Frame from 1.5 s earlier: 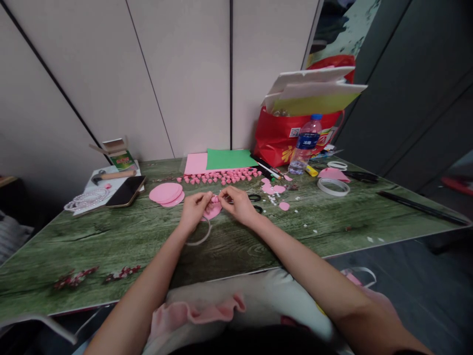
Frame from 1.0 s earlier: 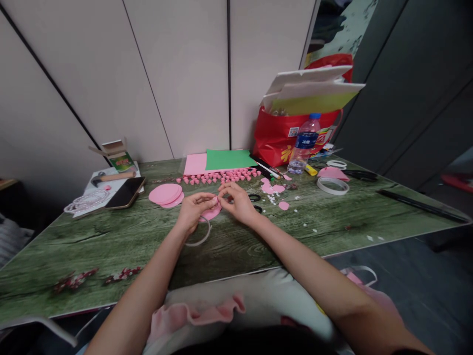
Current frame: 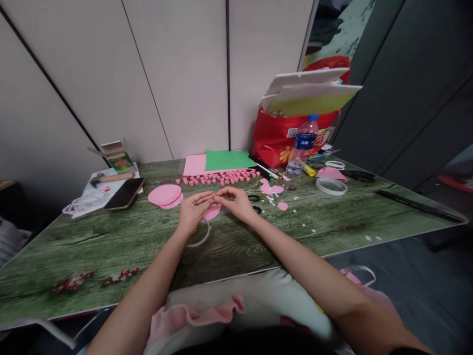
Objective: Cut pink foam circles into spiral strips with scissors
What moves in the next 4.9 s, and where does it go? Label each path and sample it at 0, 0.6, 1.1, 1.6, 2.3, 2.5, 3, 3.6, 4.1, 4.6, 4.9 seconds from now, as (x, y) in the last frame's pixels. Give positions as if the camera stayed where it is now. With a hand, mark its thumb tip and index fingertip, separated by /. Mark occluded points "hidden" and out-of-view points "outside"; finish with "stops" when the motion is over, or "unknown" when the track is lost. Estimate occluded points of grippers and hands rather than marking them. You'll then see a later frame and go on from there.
small rolled pink rose: (214, 198) (215, 200) (216, 186) (216, 182) hidden hidden hidden hidden hidden hidden hidden
left hand: (217, 200)/(214, 193) (217, 201)/(214, 198) (208, 198)/(208, 198) (204, 198)/(205, 195) (191, 202)/(197, 196) (191, 205)/(196, 199) (193, 203)/(194, 200) (199, 206)/(198, 194) (199, 204)/(198, 193) (196, 197)/(198, 195) (195, 193)/(198, 193)
right hand: (215, 199)/(215, 197) (216, 197)/(214, 199) (216, 188)/(216, 189) (217, 184)/(218, 184) (224, 174)/(220, 175) (221, 188)/(216, 187) (210, 213)/(209, 197) (211, 214)/(211, 195) (212, 209)/(211, 191) (214, 198)/(213, 193) (214, 195)/(216, 190)

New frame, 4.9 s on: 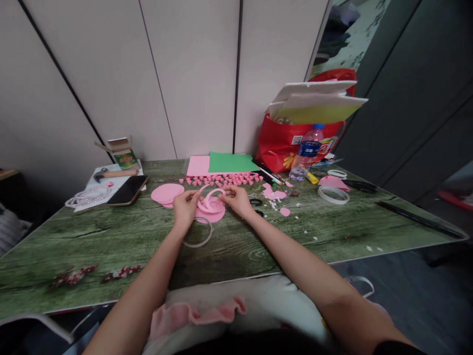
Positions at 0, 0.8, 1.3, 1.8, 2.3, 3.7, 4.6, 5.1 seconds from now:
spiral-cut pink foam circle: (211, 205) (216, 208) (218, 214) (217, 214) (218, 215) stops
left hand: (200, 193)/(202, 194) (211, 194)/(208, 201) (218, 199)/(216, 199) (216, 198)/(215, 200) (217, 199)/(216, 200) stops
right hand: (218, 196)/(220, 192) (224, 192)/(228, 198) (218, 196)/(219, 199) (220, 199)/(216, 196) (219, 199)/(217, 197) (221, 201)/(219, 192) (223, 198)/(222, 190) (223, 198)/(223, 189)

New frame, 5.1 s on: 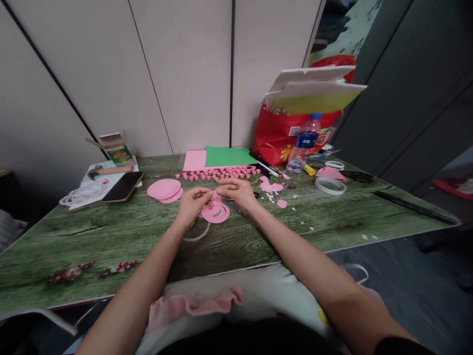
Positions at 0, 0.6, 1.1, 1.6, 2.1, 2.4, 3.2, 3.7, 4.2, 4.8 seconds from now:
left hand: (216, 194)/(214, 194) (216, 194)/(218, 195) (218, 195)/(220, 197) (217, 194)/(222, 201) (221, 203)/(220, 211) (215, 193)/(214, 198) (216, 199)/(219, 196) (214, 193)/(215, 195) stops
right hand: (219, 192)/(218, 183) (218, 194)/(218, 185) (217, 196)/(217, 185) (215, 201)/(214, 185) (209, 213)/(209, 187) (212, 196)/(210, 192) (216, 195)/(212, 193) (218, 191)/(219, 191) (219, 191)/(221, 188) (216, 194)/(218, 191)

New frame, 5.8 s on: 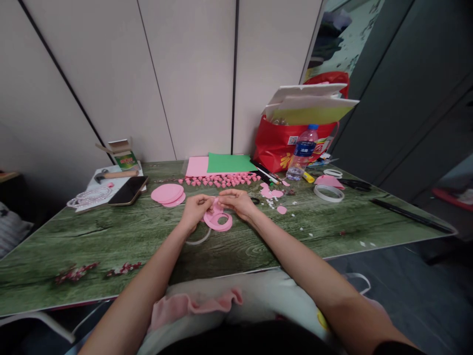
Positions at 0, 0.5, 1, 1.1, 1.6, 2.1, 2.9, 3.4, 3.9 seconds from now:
left hand: (216, 200)/(216, 202) (217, 199)/(215, 203) (216, 200)/(214, 203) (216, 200)/(214, 201) (216, 199)/(214, 199) (217, 203)/(214, 196) (217, 209)/(214, 196) stops

